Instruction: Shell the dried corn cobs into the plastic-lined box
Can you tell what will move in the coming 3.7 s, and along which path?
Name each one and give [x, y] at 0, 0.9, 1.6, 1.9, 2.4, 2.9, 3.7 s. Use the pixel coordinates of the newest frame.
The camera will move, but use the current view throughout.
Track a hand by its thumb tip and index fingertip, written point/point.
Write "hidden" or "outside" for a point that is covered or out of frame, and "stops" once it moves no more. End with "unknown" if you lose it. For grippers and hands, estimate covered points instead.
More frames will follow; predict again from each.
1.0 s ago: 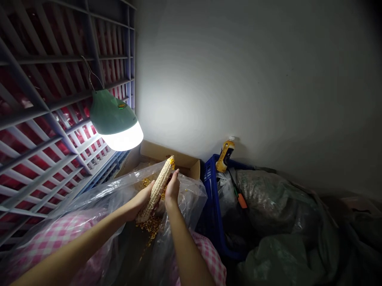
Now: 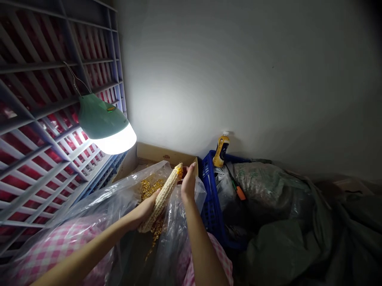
dried corn cob: [162, 198] [167, 188] [161, 200] [161, 196] stops
left hand: [163, 191]/[165, 212] [161, 188]/[159, 206] [164, 193]/[163, 215] [163, 189]/[162, 211] stops

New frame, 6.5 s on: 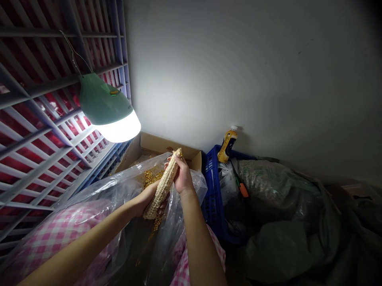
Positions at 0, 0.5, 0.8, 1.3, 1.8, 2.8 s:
left hand: [167, 181]/[167, 198] [166, 182]/[166, 198] [168, 186]/[165, 200] [168, 191]/[165, 203] [170, 189]/[167, 203] [173, 187]/[171, 206]
right hand: [175, 156]/[174, 154] [175, 157]/[174, 151] [185, 152]/[174, 150] [181, 156]/[174, 150] [187, 151]/[175, 151] [189, 159]/[179, 152]

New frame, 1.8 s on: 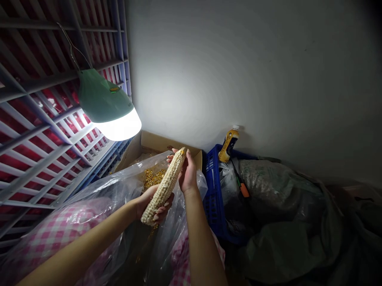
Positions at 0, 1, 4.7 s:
dried corn cob: [165, 188] [169, 189] outside
clear plastic bag: [133, 205] [133, 205] [144, 215]
left hand: [171, 188]/[167, 203] [173, 186]/[172, 206] [174, 248]/[168, 254]
right hand: [188, 151]/[176, 150] [190, 158]/[180, 151] outside

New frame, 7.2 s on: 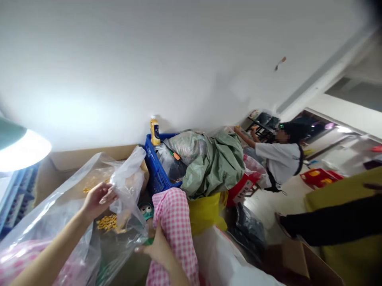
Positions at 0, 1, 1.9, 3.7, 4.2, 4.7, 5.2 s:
clear plastic bag: [87, 218] [85, 224] [95, 203] [101, 194] [106, 194] stops
left hand: [112, 188]/[104, 194] [109, 181]/[106, 189] [114, 195]/[117, 176] unknown

